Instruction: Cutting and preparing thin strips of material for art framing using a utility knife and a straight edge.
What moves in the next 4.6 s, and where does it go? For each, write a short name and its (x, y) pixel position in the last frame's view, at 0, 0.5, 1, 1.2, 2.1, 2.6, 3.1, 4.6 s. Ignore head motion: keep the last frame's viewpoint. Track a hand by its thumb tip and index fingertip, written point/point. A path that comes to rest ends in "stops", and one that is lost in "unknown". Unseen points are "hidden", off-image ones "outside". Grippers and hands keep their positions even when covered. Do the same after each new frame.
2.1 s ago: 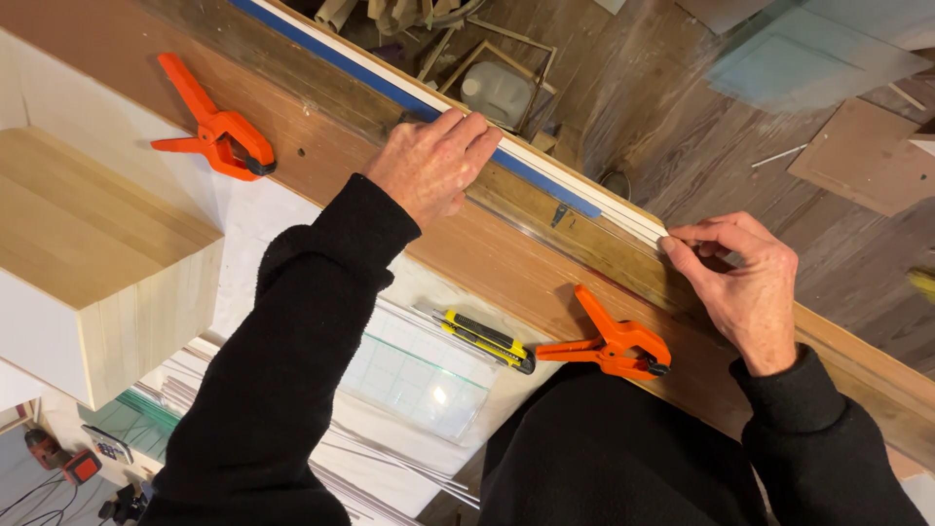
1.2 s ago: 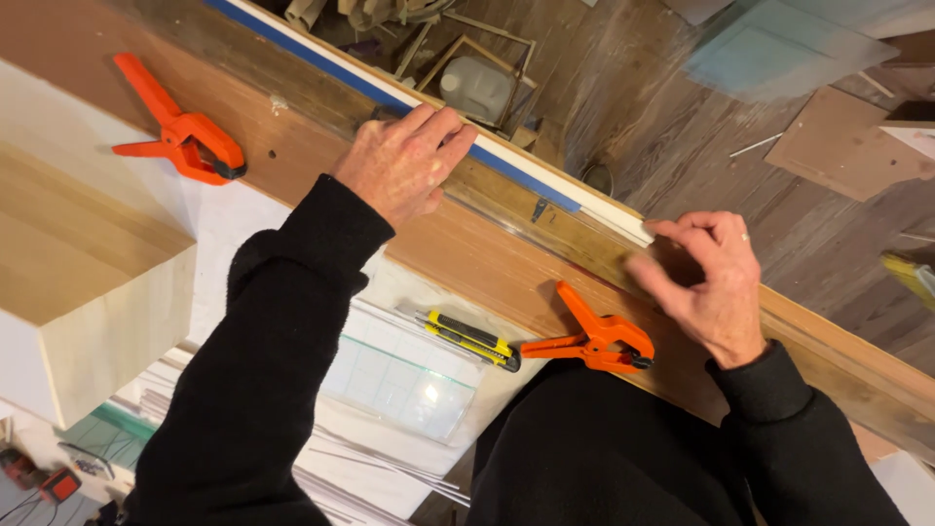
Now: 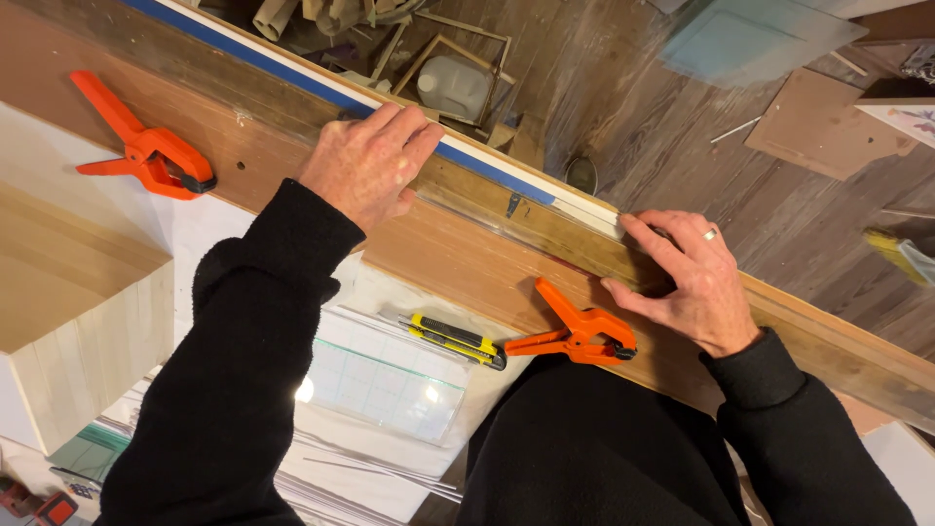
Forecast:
clear straight edge with blue tape: (519, 212) (522, 211) (522, 210) (520, 209) (519, 219) (524, 223) (519, 220) (499, 220)
short thin white strip: (587, 210) (591, 212) (591, 211) (591, 210) (587, 223) (583, 219) (576, 215) (550, 220)
left hand: (406, 189)/(428, 133) (407, 189)/(430, 130) (406, 192)/(431, 128) (405, 189)/(430, 130) (428, 186)/(439, 133) (436, 212)/(445, 141) (423, 191)/(446, 138) (487, 225)/(448, 136)
right hand: (615, 283)/(628, 221) (616, 284)/(632, 221) (614, 284)/(631, 222) (616, 284)/(634, 223) (618, 291)/(636, 234) (607, 295)/(623, 228) (600, 288)/(608, 225) (580, 286)/(584, 225)

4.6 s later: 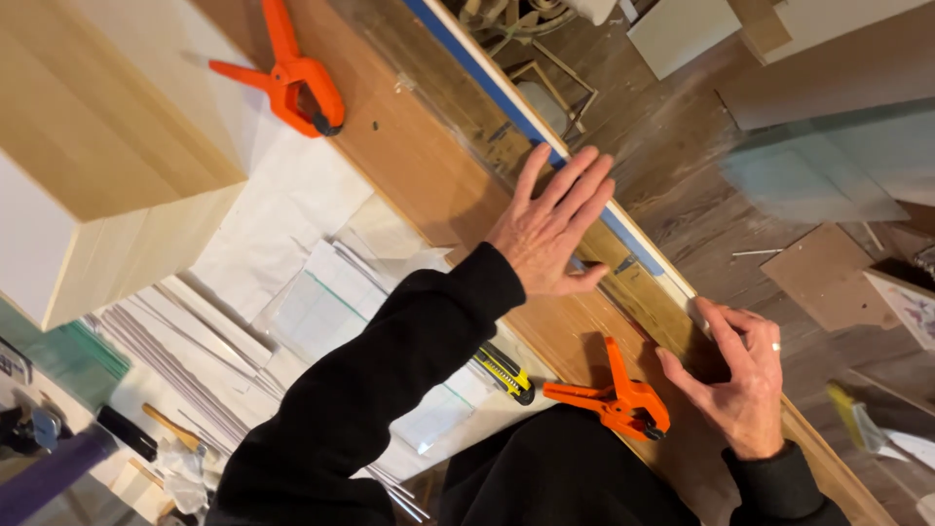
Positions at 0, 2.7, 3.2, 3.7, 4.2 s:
orange spring clamp: (292, 80) hidden hidden hidden (800, 97)
left hand: (605, 268)/(609, 176) (637, 297)/(656, 221) (638, 301)/(651, 224) (642, 303)/(658, 225) (642, 295)/(656, 222)

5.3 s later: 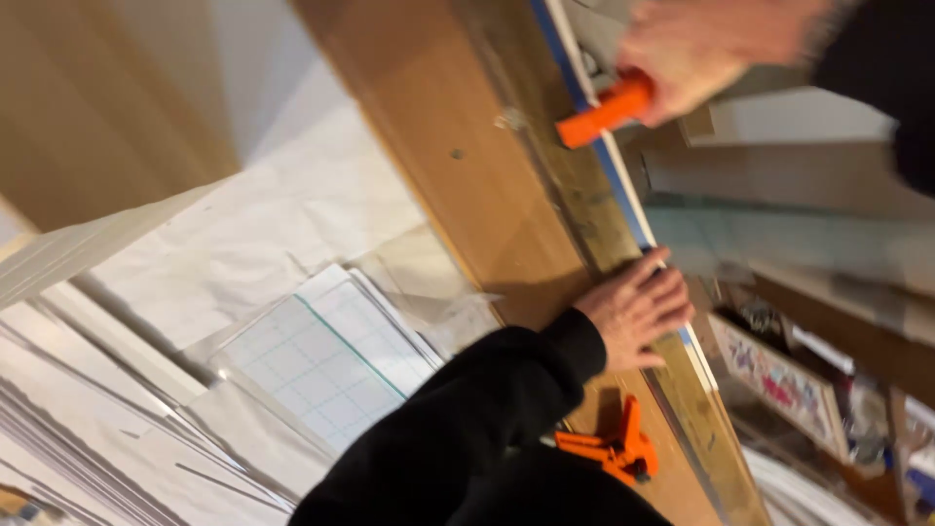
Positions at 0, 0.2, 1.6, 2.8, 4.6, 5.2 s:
orange spring clamp: (619, 449) (619, 449) outside (739, 441) outside outside
yellow and black utility knife: (523, 438) (523, 438) (523, 438) (523, 438) (523, 438) (458, 369)
long thin white strip: hidden hidden hidden hidden (591, 442) (472, 329)
left hand: (659, 367)/(686, 302) (643, 358)/(669, 294) (621, 347)/(655, 294) (630, 354)/(657, 294) (586, 385)/(606, 373) (444, 259)/(387, 208)

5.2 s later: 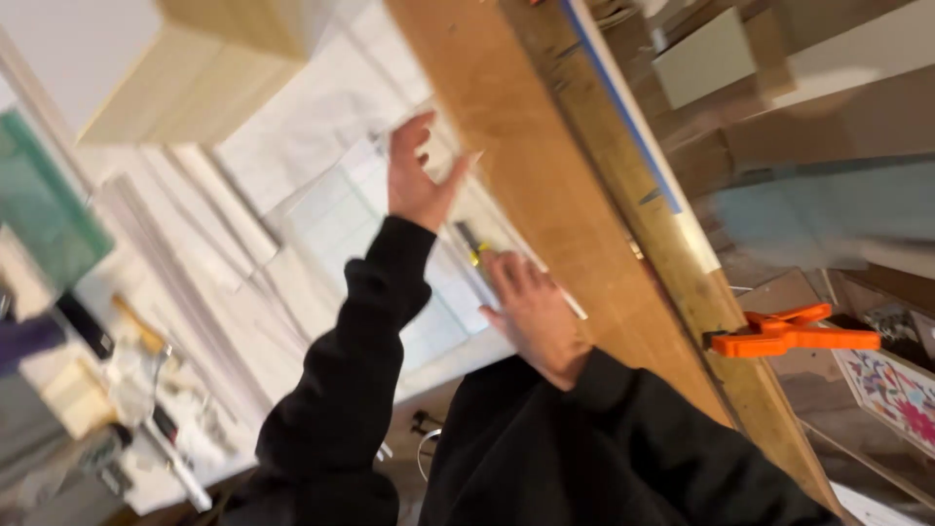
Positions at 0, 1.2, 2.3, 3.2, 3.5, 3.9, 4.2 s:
yellow and black utility knife: (482, 260) (641, 70) (597, 58) (614, 92) (628, 125) (657, 170) (700, 235)
long thin white strip: (489, 197) (447, 153) stops
left hand: (473, 153)/(428, 107) (621, 200)/(581, 75) (599, 135)/(578, 77) (611, 199)/(572, 77) (616, 200)/(571, 77) (617, 201)/(574, 81) (622, 197)/(579, 81)
right hand: (486, 306)/(491, 248) (653, 129)/(660, 66) (619, 112)/(611, 51) (635, 145)/(624, 88) (649, 173)/(639, 117) (678, 218)/(668, 165) (718, 280)/(711, 228)

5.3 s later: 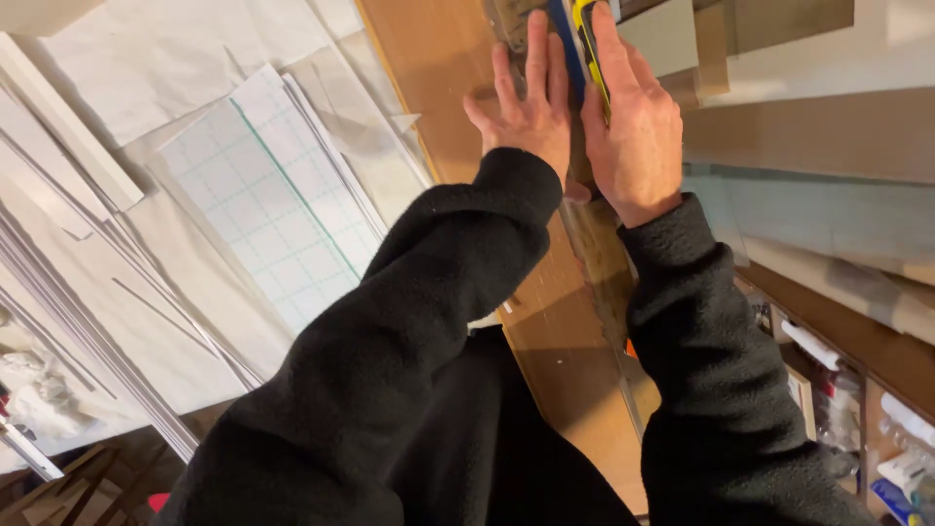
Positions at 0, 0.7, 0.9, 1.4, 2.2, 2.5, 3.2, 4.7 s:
yellow and black utility knife: (589, 37) (573, 39) (571, 45) (588, 74) (637, 209) (659, 271) (692, 225) (402, 352)
short thin white strip: (576, 37) (576, 37) (576, 37) (576, 37) (576, 37) (576, 37) (576, 37) (333, 378)
left hand: (579, 199)/(553, 38) (567, 173)/(543, 36) (568, 192)/(538, 35) (571, 192)/(540, 31) (567, 181)/(573, 52) (567, 178)/(566, 58) (579, 191)/(590, 29) (300, 293)/(281, 271)
right hand: (596, 91)/(607, 8) (584, 97)/(588, 16) (583, 99)/(588, 25) (601, 142)/(603, 67) (655, 265)/(657, 209) (680, 329)/(682, 277) (652, 250)/(669, 230) (383, 383)/(389, 356)

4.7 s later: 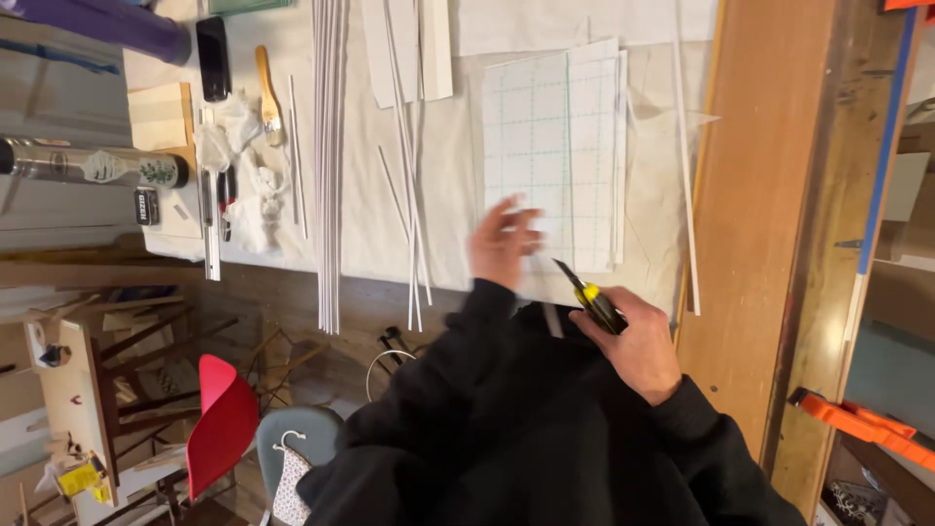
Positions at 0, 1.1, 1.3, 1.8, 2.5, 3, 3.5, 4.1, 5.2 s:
orange spring clamp: (909, 4) (909, 4) (909, 4) (909, 4) (909, 4) (909, 4) (909, 4) (909, 4) outside
orange spring clamp: (859, 422) (859, 422) (859, 422) (859, 422) (859, 422) (890, 477) outside (811, 445) (776, 416)
yellow and black utility knife: (596, 304) (682, 327) (676, 329) (673, 285) (695, 340) stops
short thin white strip: (544, 292) (392, 207) (408, 201) hidden hidden hidden hidden hidden hidden
left hand: (525, 222)/(517, 199) (414, 251)/(408, 245) (418, 243)/(412, 235) (493, 235)/(479, 210) (832, 352)/(934, 306) (838, 353)/outside (840, 348)/outside (837, 329)/outside (843, 325)/(905, 292)
right hand: (585, 315)/(595, 298) (654, 339)/(677, 320) (648, 339)/(671, 321) (654, 292)/(694, 268) outside outside outside (740, 413)/(855, 387) outside

